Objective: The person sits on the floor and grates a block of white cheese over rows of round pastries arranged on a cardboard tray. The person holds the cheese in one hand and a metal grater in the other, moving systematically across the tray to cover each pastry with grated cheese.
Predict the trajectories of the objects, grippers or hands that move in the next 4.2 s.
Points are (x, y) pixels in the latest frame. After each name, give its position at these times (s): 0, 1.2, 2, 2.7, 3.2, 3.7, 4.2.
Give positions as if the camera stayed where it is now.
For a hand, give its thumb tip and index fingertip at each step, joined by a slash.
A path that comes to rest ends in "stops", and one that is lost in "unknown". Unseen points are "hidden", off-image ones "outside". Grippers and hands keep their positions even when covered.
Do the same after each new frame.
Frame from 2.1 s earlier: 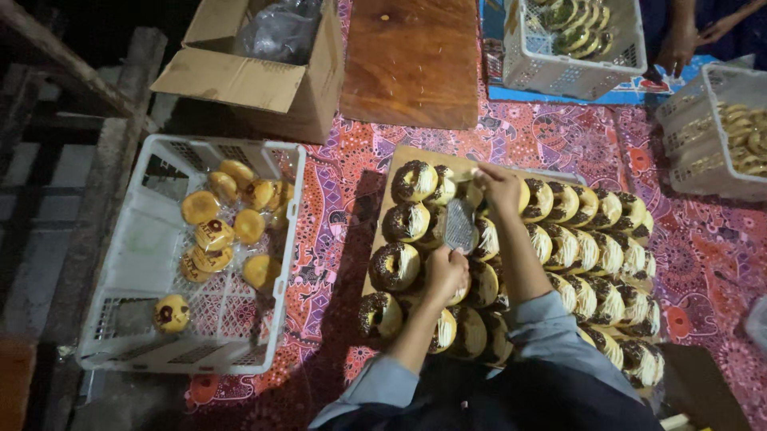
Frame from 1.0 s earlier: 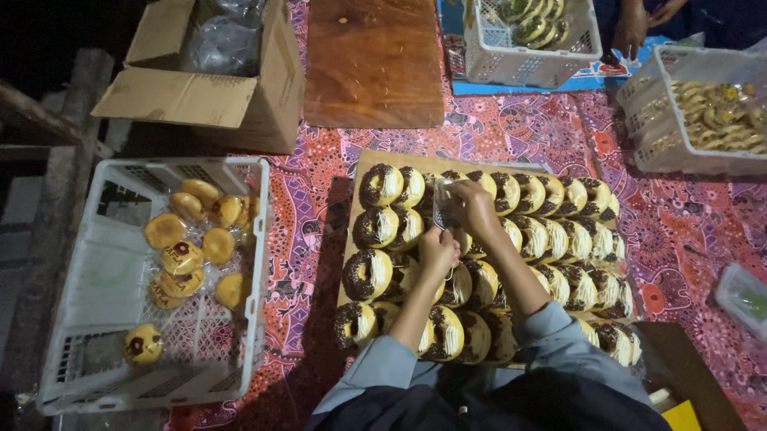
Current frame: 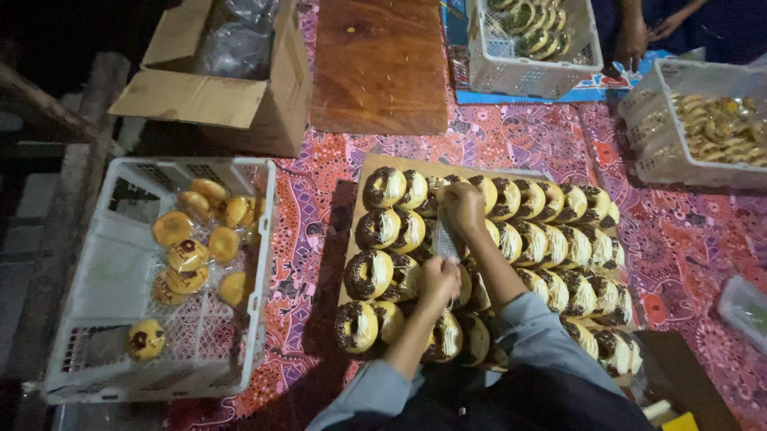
metal hand grater: (447, 235) (451, 204) (471, 237) (481, 215) (482, 202) (480, 206) (482, 215)
small white cheese piece: hidden (459, 191) (469, 194) (504, 185) (490, 192) (488, 195) hidden
left hand: (453, 261)/(457, 267) (461, 232)/(462, 234) (475, 265)/(479, 271) (481, 238)/(484, 248) (487, 227)/(492, 231) (488, 233)/(489, 237) (493, 239)/(495, 242)
right hand: (447, 195)/(447, 192) (465, 201)/(458, 193) (471, 194)/(471, 190) (519, 190)/(516, 187) (493, 205)/(490, 198) (492, 200)/(484, 194) (485, 198)/(479, 192)

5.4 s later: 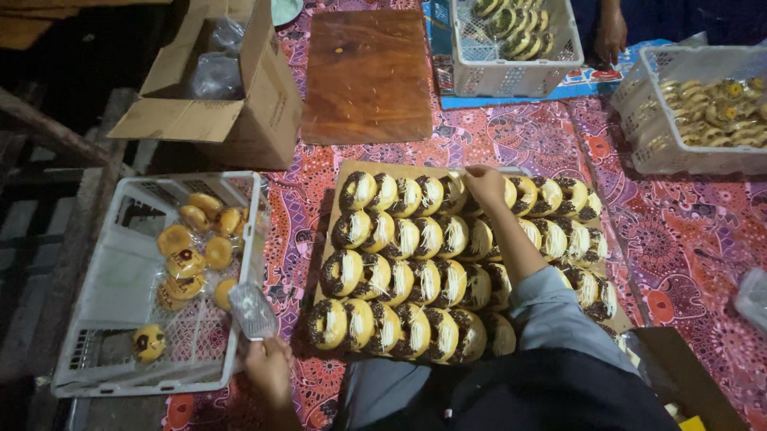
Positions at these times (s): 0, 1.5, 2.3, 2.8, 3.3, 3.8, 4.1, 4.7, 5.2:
metal hand grater: (253, 312) (260, 315) (484, 197) (484, 199) (484, 199) (485, 209) (485, 212) (478, 281) (446, 300)
small white cheese piece: (455, 175) (513, 220) (492, 191) hidden hidden hidden hidden hidden hidden
left hand: (272, 336)/(280, 339) (290, 328)/(296, 328) (490, 218)/(495, 224) (494, 219)/(497, 225) (495, 221)/(498, 225) (496, 227)/(496, 234) (498, 232)/(498, 237) (476, 312)/(481, 318) (446, 333)/(448, 343)
right hand: (464, 175)/(468, 167) (525, 224)/(521, 216) (497, 197)/(493, 193) (493, 192)/(487, 184) (496, 195)/(488, 190) (490, 192)/(479, 188) (489, 195)/(480, 190) (484, 196)/(479, 193) (481, 191)/(481, 182)

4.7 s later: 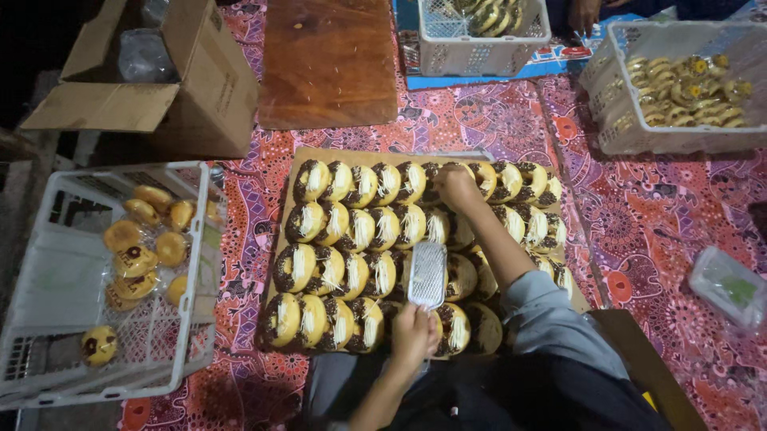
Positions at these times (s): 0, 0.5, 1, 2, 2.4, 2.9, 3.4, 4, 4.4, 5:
metal hand grater: (428, 275) (396, 296) (400, 297) (564, 196) (568, 180) (562, 183) (567, 185) (559, 182) (559, 179) (562, 176)
small white cheese piece: hidden hidden (502, 187) (579, 184) (569, 173) (564, 179) (565, 174) hidden hidden (566, 179)
left hand: (426, 307)/(431, 314) (395, 330)/(397, 340) (399, 330)/(403, 340) (565, 221)/(567, 223) (573, 206)/(565, 202) (567, 206)/(561, 207) (572, 212)/(564, 208) (565, 218)/(558, 210) (565, 212)/(562, 207) (568, 200)/(563, 206)
right hand: (440, 185)/(435, 182) (435, 181)/(435, 170) (507, 191)/(502, 179) (579, 189)/(587, 182) (572, 177)/(573, 172) (566, 180)/(568, 175) (569, 175)/(569, 170) (569, 178)/(567, 172) (571, 175)/(568, 170) (567, 183)/(568, 174)

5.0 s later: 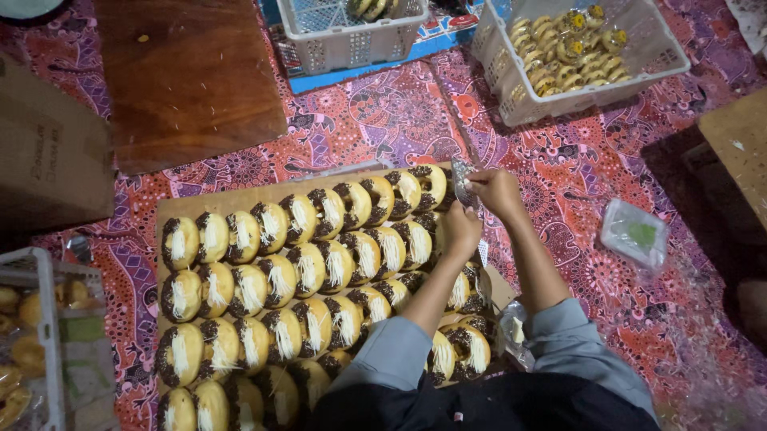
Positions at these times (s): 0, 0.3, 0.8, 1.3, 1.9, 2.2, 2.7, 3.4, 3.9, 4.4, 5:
metal hand grater: (461, 183) (463, 187) (460, 189) (465, 190) (467, 191) (460, 186) (468, 189) (534, 196) (549, 270) outside outside
white cheese stick: hidden hidden hidden hidden hidden hidden hidden hidden (559, 360) (553, 371) (564, 381)
left hand: (472, 209)/(468, 214) (473, 212)/(467, 217) (469, 211)/(469, 218) (474, 209)/(467, 214) (475, 212)/(471, 218) (471, 212)/(469, 219) (474, 212)/(472, 222) (530, 237)/(524, 232) (536, 309)/(533, 294) outside outside
right hand: (469, 187)/(469, 176) (472, 176)/(467, 168) (469, 176)/(462, 169) (469, 180)/(465, 175) (474, 173)/(467, 168) (471, 179)/(464, 174) (474, 172)/(467, 166) (547, 241)/(546, 236) (592, 406)/(595, 404) (541, 338)/(543, 328) (552, 346)/(552, 329)

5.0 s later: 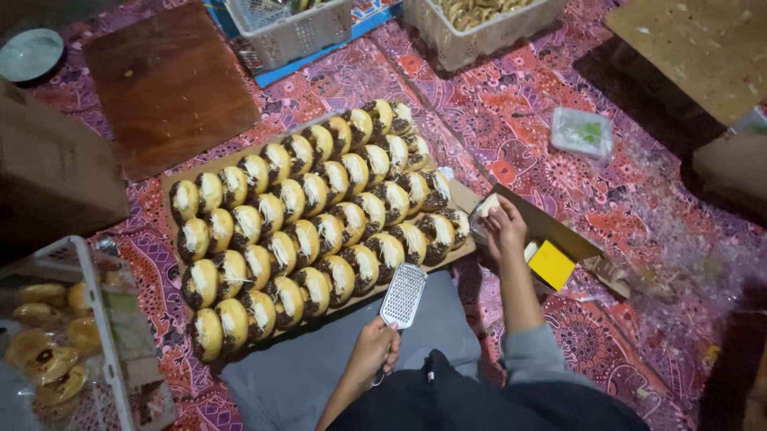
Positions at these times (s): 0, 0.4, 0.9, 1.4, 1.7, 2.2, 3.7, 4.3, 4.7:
metal hand grater: (404, 296) (372, 291) (285, 232) (319, 165) (314, 138) (309, 143) (336, 135) (357, 117) (361, 126)
white cheese stick: (488, 206) (398, 234) (261, 216) (301, 140) (289, 126) (302, 124) hidden (333, 92) hidden
left hand: (396, 325)/(398, 329) (368, 323)/(373, 326) (295, 256)/(303, 258) (328, 189)/(334, 197) (325, 162)/(328, 161) (331, 164)/(330, 160) (360, 159)/(360, 157) (373, 134)/(376, 132) (375, 136)/(384, 137)
right hand: (494, 207)/(494, 195) (427, 229)/(416, 206) (293, 221)/(289, 197) (329, 156)/(335, 133) (315, 143)/(312, 120) (319, 140)/(319, 132) (338, 124)/(338, 123) (356, 109)/(352, 103) (347, 106)/(348, 107)

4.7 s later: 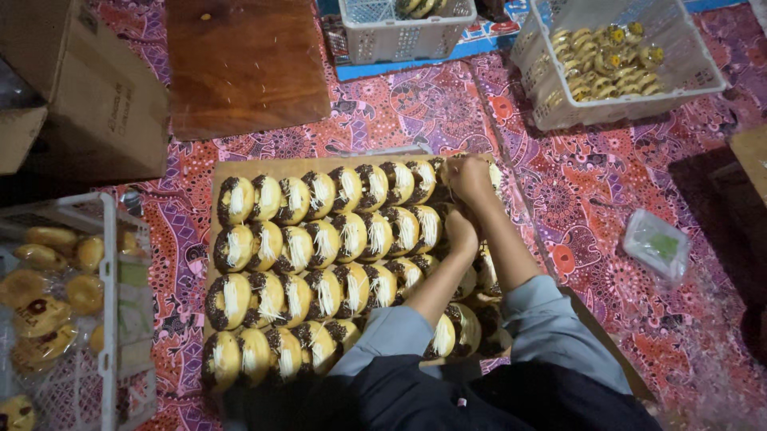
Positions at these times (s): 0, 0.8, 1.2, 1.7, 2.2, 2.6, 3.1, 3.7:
metal hand grater: (451, 189) (447, 189) (470, 219) (469, 180) (469, 190) (503, 241) (508, 339) (324, 413)
white cheese stick: hidden hidden (452, 163) (476, 169) (480, 165) (483, 162) (539, 341) (504, 400)
left hand: (463, 207)/(470, 208) (454, 205)/(463, 205) (477, 248)/(480, 244) (473, 199)/(487, 205) (473, 209)/(481, 207) (509, 272)/(512, 278) (502, 381)/(502, 385) outside
right hand: (449, 169)/(448, 170) (444, 172)/(449, 172) (462, 173)/(458, 165) (475, 173)/(475, 168) (473, 171)/(471, 166) (486, 172)/(488, 164) (557, 350)/(548, 330) (512, 381)/(506, 381)

